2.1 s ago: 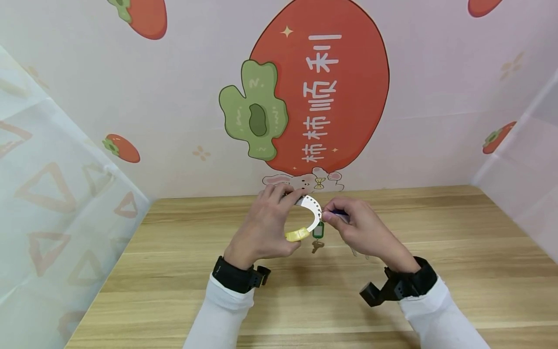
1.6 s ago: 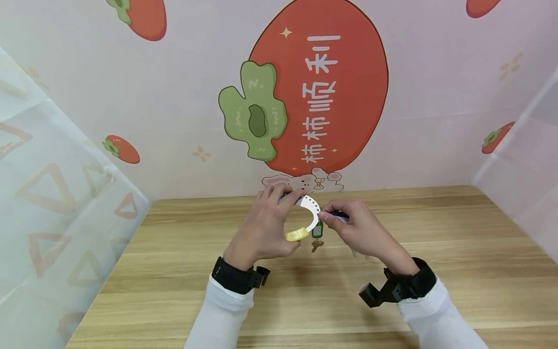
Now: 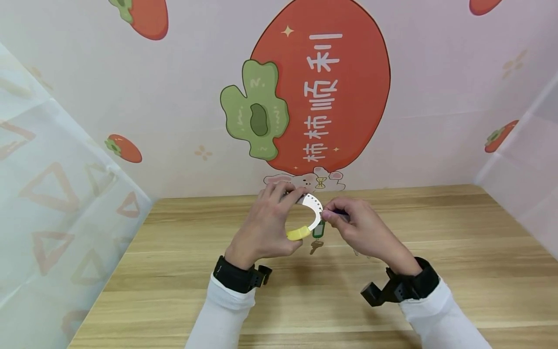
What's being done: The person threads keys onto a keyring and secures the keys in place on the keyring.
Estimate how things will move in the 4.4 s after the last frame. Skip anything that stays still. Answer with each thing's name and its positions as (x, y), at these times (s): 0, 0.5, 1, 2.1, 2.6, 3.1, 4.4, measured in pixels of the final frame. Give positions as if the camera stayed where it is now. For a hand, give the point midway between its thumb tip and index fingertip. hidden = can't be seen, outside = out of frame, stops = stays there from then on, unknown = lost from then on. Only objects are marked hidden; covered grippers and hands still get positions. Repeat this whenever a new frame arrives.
key with blue tag: (341, 213) (343, 214) (342, 214) (345, 217) (344, 217) (329, 232) (326, 228)

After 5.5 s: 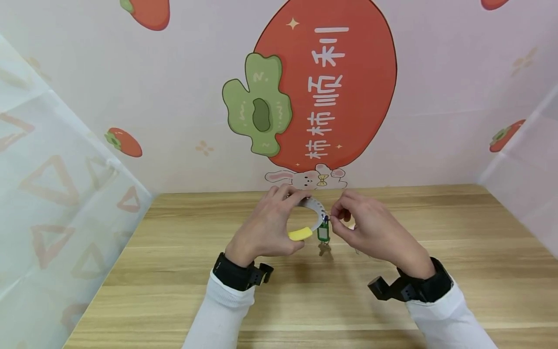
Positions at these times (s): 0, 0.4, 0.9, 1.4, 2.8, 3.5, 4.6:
right hand: (332, 223) (327, 220) (328, 220) (326, 218) (325, 217) (331, 221) (364, 213)

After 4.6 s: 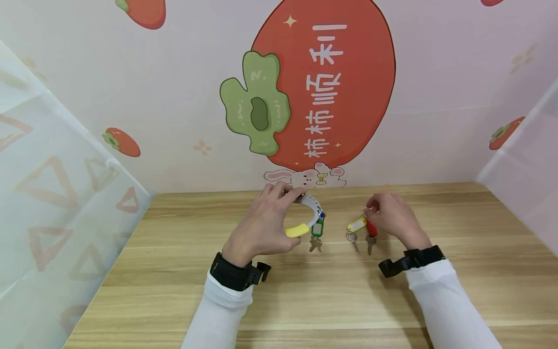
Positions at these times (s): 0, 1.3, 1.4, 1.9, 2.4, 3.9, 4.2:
key with yellow tag: (355, 230) (352, 227) (352, 226) (348, 214) (349, 203) (366, 198) (365, 197)
right hand: (364, 211) (358, 213) (355, 210) (351, 203) (352, 189) (354, 179) (355, 176)

